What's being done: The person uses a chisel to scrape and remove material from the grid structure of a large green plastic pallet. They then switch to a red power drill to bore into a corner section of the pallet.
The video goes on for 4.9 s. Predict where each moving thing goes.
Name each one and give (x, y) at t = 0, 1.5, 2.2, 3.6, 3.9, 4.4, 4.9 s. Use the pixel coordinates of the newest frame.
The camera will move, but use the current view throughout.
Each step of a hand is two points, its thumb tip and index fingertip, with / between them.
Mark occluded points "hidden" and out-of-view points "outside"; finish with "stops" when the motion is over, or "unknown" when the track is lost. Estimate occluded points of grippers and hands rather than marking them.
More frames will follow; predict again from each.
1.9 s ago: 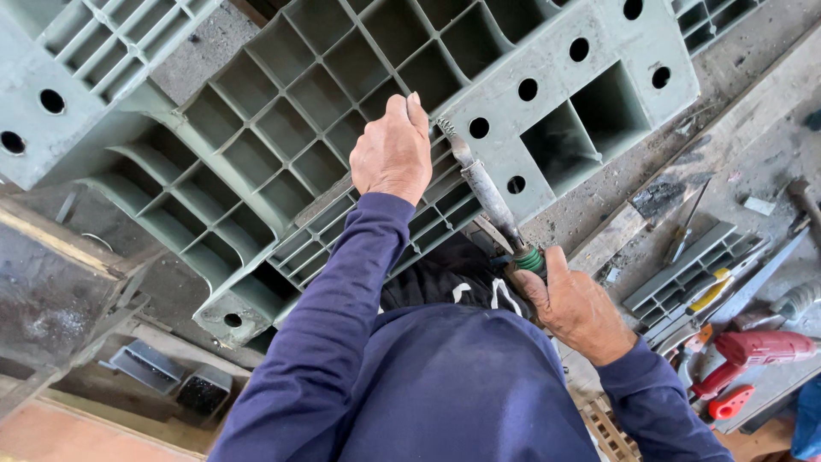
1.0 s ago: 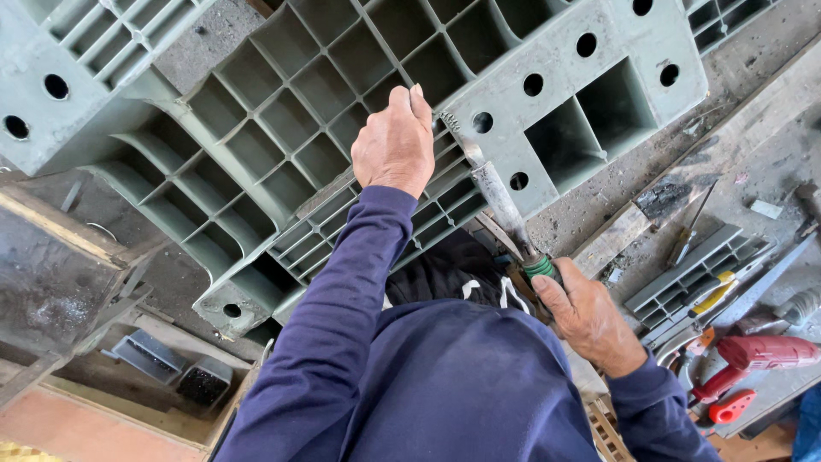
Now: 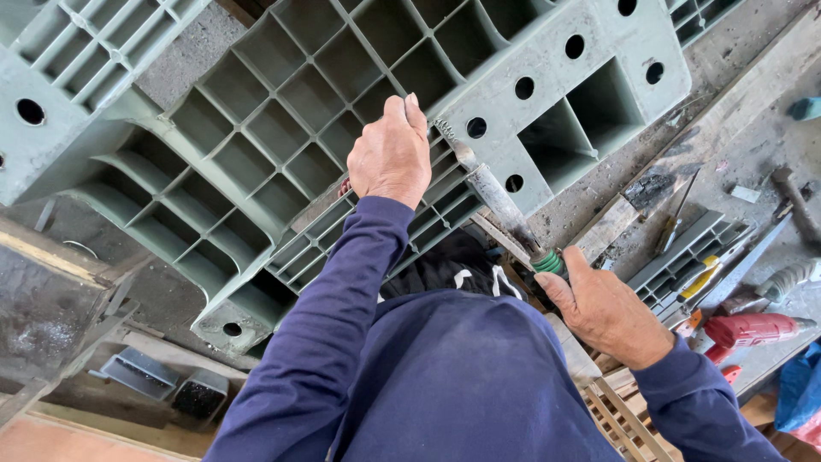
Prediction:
soldering iron with green handle: (527, 236) (524, 243) (540, 224) (556, 201) (555, 208) stops
left hand: (414, 100)/(404, 127) (412, 96)/(401, 120) (411, 92)/(401, 117) (431, 184)/(400, 102) (427, 180)/(402, 102) (425, 174)/(403, 101) (439, 175)/(406, 111)
right hand: (542, 275)/(566, 272) (545, 282)/(549, 279) (567, 266)/(577, 252) (584, 233)/(598, 218) (583, 242)/(584, 243) (578, 248)/(583, 255) (582, 247)/(593, 239)

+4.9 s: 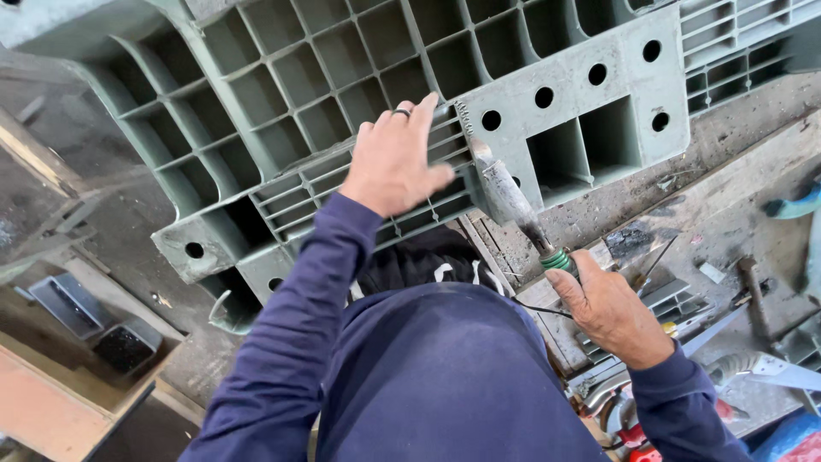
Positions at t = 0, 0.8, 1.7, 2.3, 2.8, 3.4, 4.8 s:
soldering iron with green handle: (538, 237) (492, 285) (466, 284) (470, 285) (481, 277) (479, 283) (485, 284)
left hand: (440, 167)/(426, 100) (454, 105)/(463, 122) (451, 107)/(403, 134) (428, 127)/(415, 130) (433, 117)/(409, 130) stops
right hand: (554, 273)/(566, 271) (487, 316)/(480, 321) (482, 325)/(447, 310) (482, 319)/(467, 307) (489, 315)/(491, 283) (486, 322)/(477, 297) (492, 320)/(485, 291)

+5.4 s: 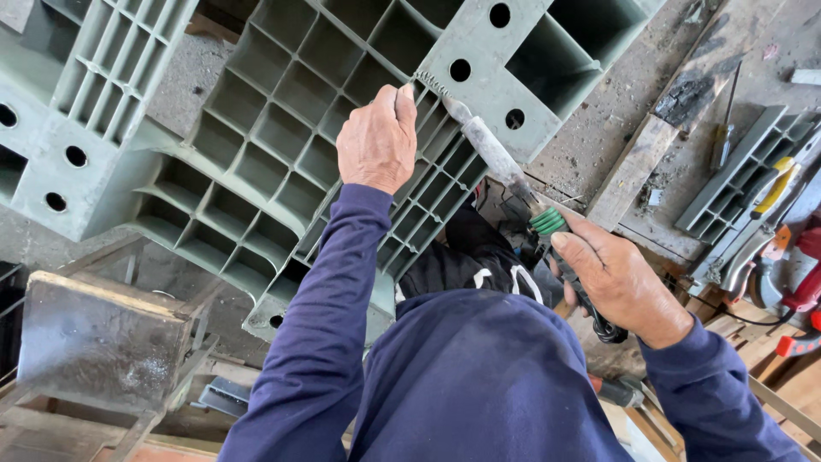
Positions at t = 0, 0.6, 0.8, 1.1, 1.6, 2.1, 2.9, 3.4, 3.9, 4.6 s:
soldering iron with green handle: (538, 209) (546, 214) (542, 225) (511, 229) (479, 211) (503, 243) (560, 168) (574, 144) (569, 119) (579, 101)
thin screwdriver with red handle: (408, 85) (407, 85) (406, 84) hidden hidden hidden (397, 86) (397, 86) (391, 93) (399, 93)
left hand: (409, 90)/(396, 116) (409, 87)/(396, 115) (409, 87)/(396, 115) (406, 87)/(390, 115) (395, 90)/(380, 119) (397, 91)/(381, 119) (403, 87)/(394, 104) (405, 84)/(398, 99) (403, 78)/(393, 99) (410, 84)/(400, 108)
right hand: (561, 240)/(545, 210) (573, 242)/(554, 219) (563, 256)/(545, 234) (533, 256)/(514, 249) (503, 230)/(477, 225) (529, 256)/(501, 277) (593, 204)/(587, 164) (603, 172)/(599, 131) (608, 147)/(595, 101) (618, 133)/(600, 74)

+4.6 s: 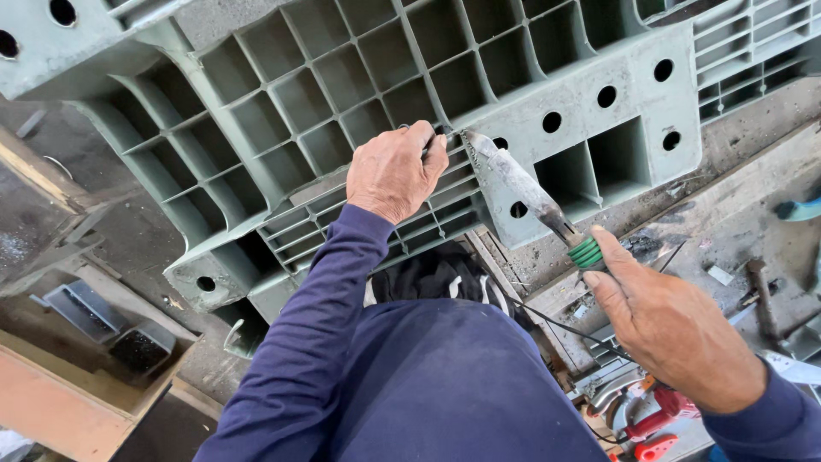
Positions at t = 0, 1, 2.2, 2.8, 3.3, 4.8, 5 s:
soldering iron with green handle: (571, 237) (579, 225) (555, 268) (530, 290) (533, 272) (540, 265) (537, 263)
right hand: (587, 281)/(595, 225) (595, 271)/(602, 206) (565, 319)/(583, 263) (542, 335)/(553, 291) (543, 319)/(557, 271) (549, 311)/(568, 263) (545, 307)/(566, 259)

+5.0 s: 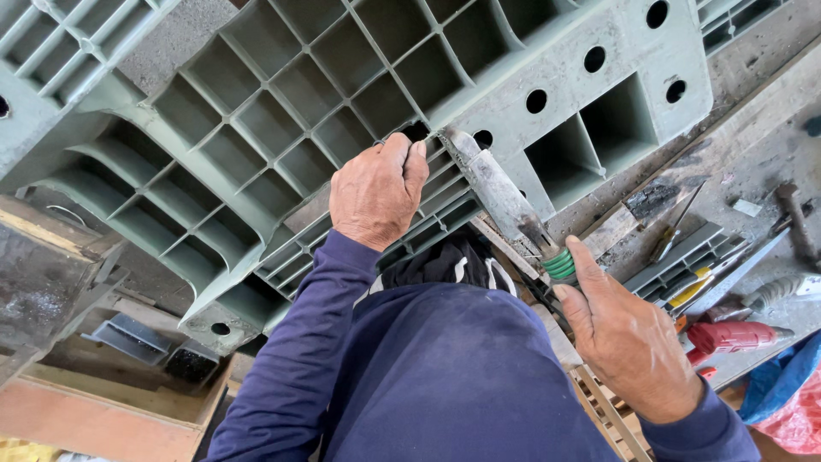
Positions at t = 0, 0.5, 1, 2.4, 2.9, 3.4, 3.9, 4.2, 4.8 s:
soldering iron with green handle: (544, 246) (545, 259) (577, 262) (578, 201) (572, 218) (553, 234) stops
thin screwdriver with red handle: (416, 144) (417, 141) (415, 138) (401, 123) hidden hidden hidden hidden hidden
left hand: (422, 145)/(406, 161) (423, 145)/(404, 161) (420, 140)/(403, 156) (396, 117)/(383, 145) (397, 125)/(382, 152) stops
right hand: (558, 292)/(574, 236) (564, 301)/(572, 250) (603, 303)/(600, 250) (604, 237)/(600, 181) (592, 257)/(597, 197) (577, 269)/(571, 225) (569, 274)/(569, 224) (571, 276)/(572, 225) (572, 274)/(575, 223)

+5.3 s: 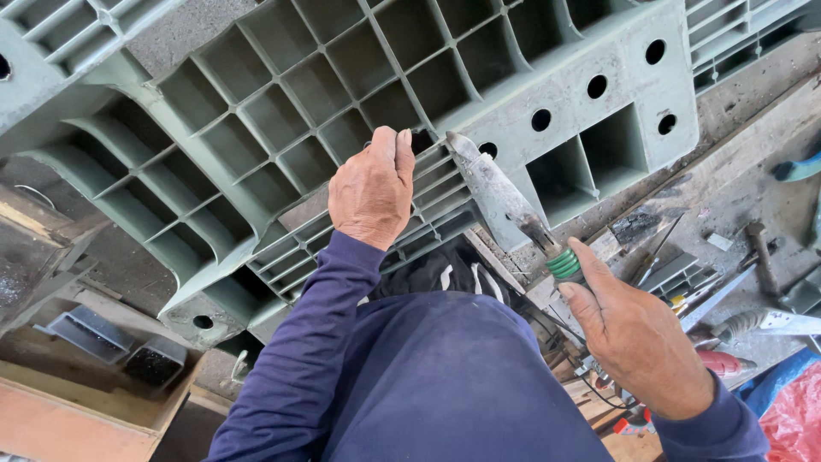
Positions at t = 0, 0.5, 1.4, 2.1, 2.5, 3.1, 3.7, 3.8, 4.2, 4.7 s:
soldering iron with green handle: (550, 248) (551, 258) (566, 277) (562, 246) (549, 236) (557, 252) (560, 237) (571, 233) (590, 228) (598, 218)
thin screwdriver with red handle: hidden hidden (422, 153) (422, 156) (420, 153) (418, 151) (415, 143) (413, 137) hidden hidden
left hand: (407, 135)/(389, 158) (406, 134)/(388, 157) (433, 156)/(412, 157) (433, 162)/(413, 161) (420, 156)/(414, 155) (419, 152)/(413, 153) (412, 142)/(405, 142) (411, 139)/(402, 142) (417, 146)/(408, 143) (413, 140)/(406, 135)
right hand: (567, 290)/(575, 240) (571, 294)/(572, 250) (588, 320)/(591, 269) (580, 286)/(583, 237) (575, 272)/(571, 227) (575, 294)/(580, 247) (584, 273)/(579, 230) (596, 269)/(592, 225) (621, 263)/(610, 217) (623, 249)/(616, 201)

